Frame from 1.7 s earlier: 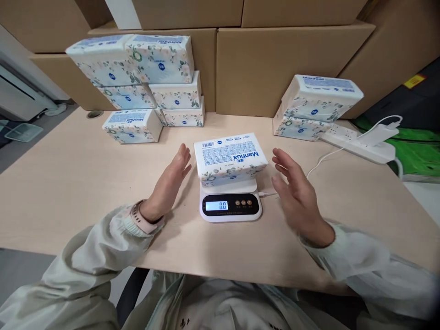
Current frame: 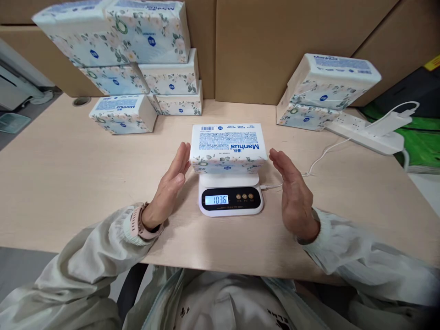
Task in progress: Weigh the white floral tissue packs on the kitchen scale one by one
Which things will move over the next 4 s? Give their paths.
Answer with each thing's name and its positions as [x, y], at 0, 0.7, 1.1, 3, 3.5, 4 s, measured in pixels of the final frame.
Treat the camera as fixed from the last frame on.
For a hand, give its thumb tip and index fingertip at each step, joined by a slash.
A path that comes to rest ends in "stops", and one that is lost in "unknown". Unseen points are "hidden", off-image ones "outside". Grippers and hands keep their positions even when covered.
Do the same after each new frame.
white floral tissue pack: [228, 148] [228, 148] [228, 149] [379, 31] stops
white floral tissue pack: [124, 115] [124, 115] [124, 115] [124, 115] [128, 118] [115, 123]
left hand: [183, 173]/[186, 140] [183, 174]/[188, 141] [183, 174]/[190, 141] [65, 76]/[57, 63] [117, 119]/[120, 113] [120, 129]/[124, 113]
right hand: [286, 182]/[280, 153] [280, 184]/[277, 154] [276, 186]/[274, 154] outside [161, 107]/[182, 119] [121, 95]/[136, 110]

